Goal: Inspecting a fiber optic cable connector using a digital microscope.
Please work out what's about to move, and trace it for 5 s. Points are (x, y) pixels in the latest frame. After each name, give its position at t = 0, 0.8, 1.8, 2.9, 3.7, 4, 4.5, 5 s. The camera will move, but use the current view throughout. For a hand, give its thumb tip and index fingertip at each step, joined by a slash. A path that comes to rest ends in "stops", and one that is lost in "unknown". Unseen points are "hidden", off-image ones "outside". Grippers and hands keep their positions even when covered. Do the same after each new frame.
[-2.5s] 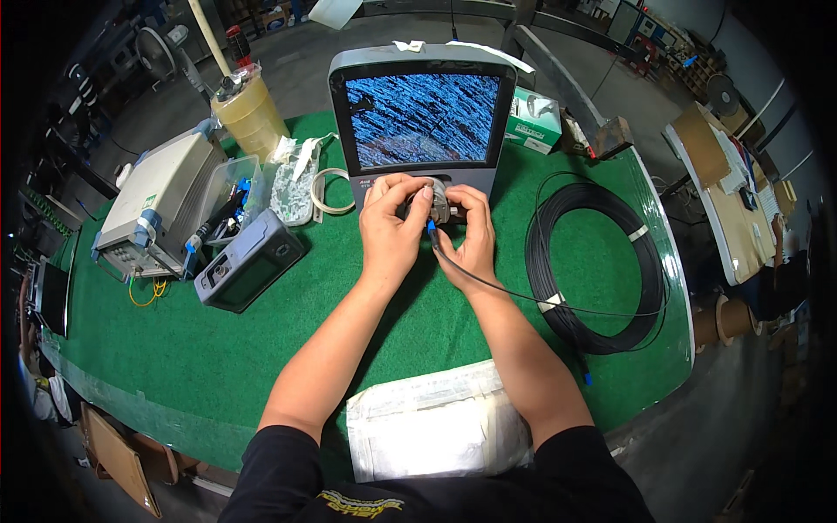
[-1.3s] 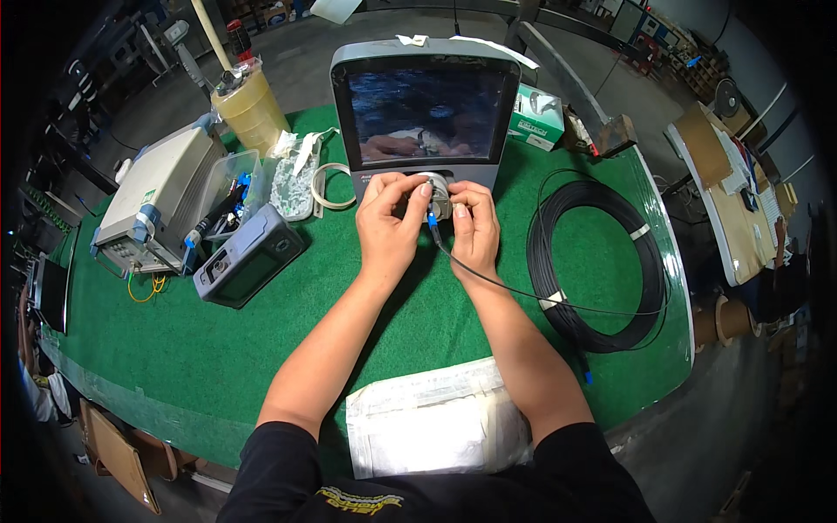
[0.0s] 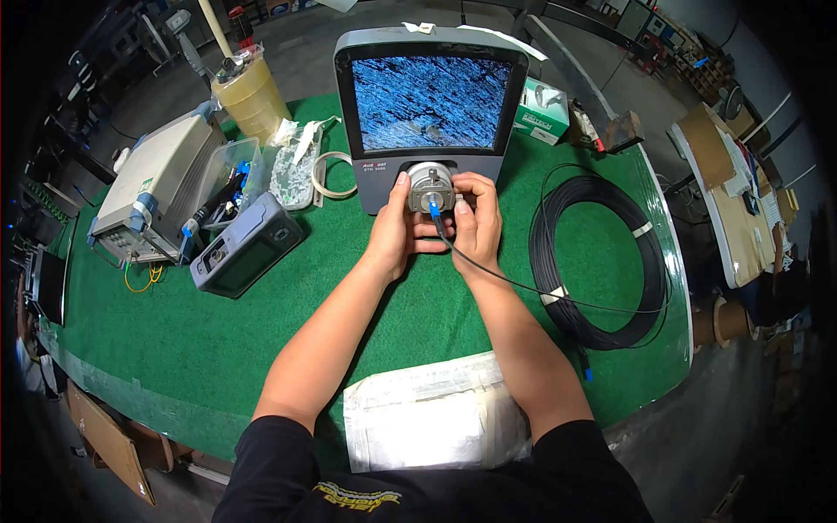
left hand: (399, 173)/(438, 194) (400, 169)/(450, 183) (393, 172)/(448, 183) (397, 173)/(450, 185) (396, 175)/(446, 185) (398, 174)/(447, 185) (398, 180)/(450, 190) (396, 182)/(445, 199)
right hand: (456, 200)/(458, 187) (424, 211)/(444, 177) (422, 213)/(445, 179) (420, 215)/(449, 178) (423, 211)/(449, 177) (426, 212)/(446, 178) (421, 215)/(446, 176) (424, 214)/(449, 172)

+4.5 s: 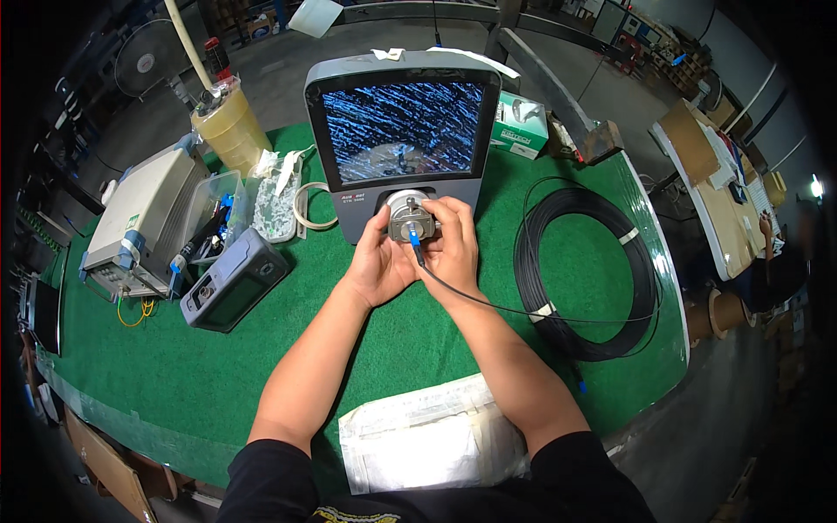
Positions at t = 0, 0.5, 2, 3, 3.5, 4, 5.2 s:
left hand: (381, 207)/(432, 215) (379, 209)/(428, 224) (387, 205)/(401, 237) (412, 206)/(408, 200) (406, 206)/(404, 200) (379, 209)/(404, 230) (375, 200)/(423, 215)
right hand: (405, 241)/(427, 201) (408, 241)/(430, 197) (404, 244)/(430, 198) (408, 241)/(431, 199) (441, 227)/(440, 215) (445, 223)/(440, 220) (410, 234)/(427, 203)

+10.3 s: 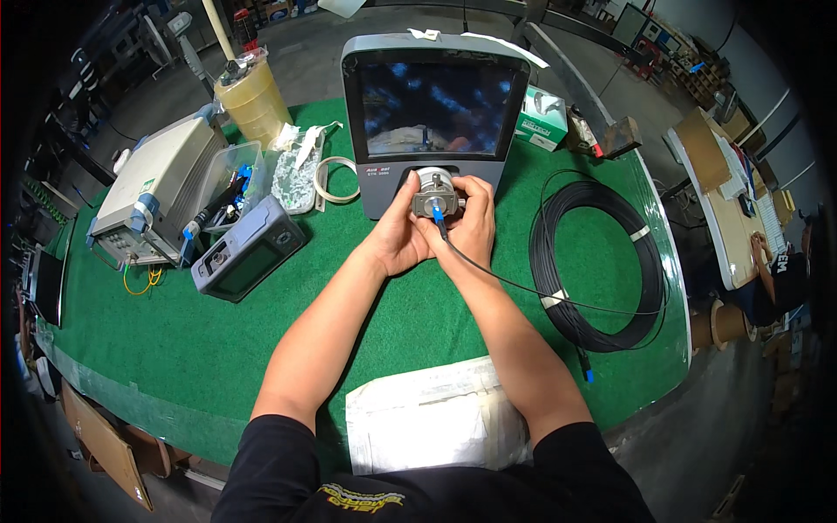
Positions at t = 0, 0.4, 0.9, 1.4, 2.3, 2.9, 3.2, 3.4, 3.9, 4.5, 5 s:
left hand: (406, 171)/(455, 188) (405, 176)/(452, 192) (409, 172)/(456, 192) (406, 179)/(452, 193) (405, 188)/(457, 208) (408, 183)/(452, 200) stops

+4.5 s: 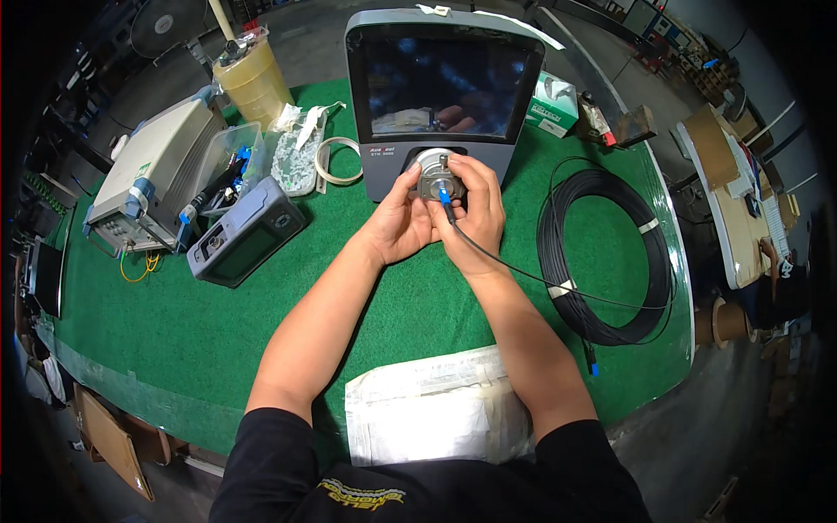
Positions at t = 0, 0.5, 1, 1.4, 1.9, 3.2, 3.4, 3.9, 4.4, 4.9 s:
right hand: (435, 199)/(452, 160) (432, 197)/(449, 159) (429, 202)/(448, 160) (432, 200)/(454, 156) (432, 201)/(453, 158) (430, 202)/(456, 158) (441, 202)/(459, 157) (435, 159)/(448, 159) stops

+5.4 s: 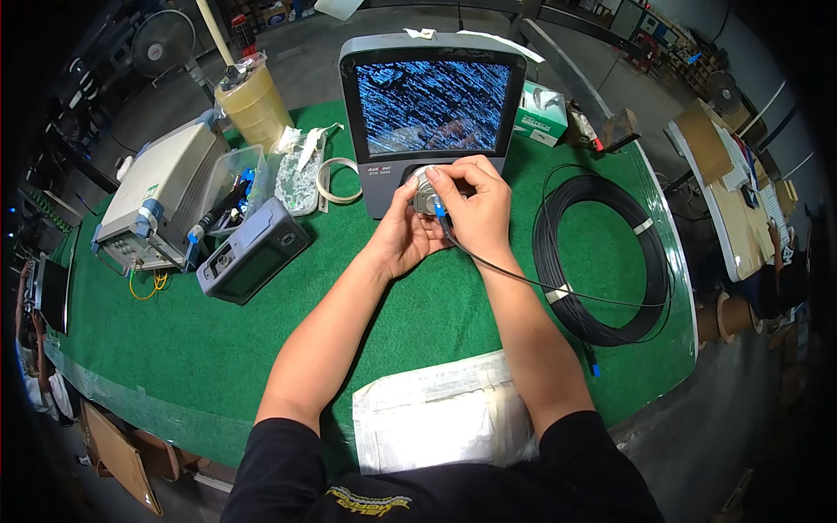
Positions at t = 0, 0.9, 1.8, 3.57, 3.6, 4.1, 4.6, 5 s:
black fiber optic cable with blue connector: (439, 211) (439, 211) (439, 211) (442, 202) (443, 203) (446, 341) (460, 421) (464, 426)
left hand: (412, 175)/(445, 198) (408, 177)/(444, 196) (406, 182)/(450, 198) (411, 173)/(453, 183) (412, 172)/(453, 181) (407, 168)/(452, 190) (414, 163)/(455, 189) (412, 162)/(459, 187)
right hand: (430, 173)/(436, 170) (433, 173)/(435, 169) (465, 191)/(467, 177) (444, 217)/(446, 191) (446, 216)/(446, 194) (450, 344)/(450, 319) (461, 428)/(461, 415) (465, 429)/(464, 415)

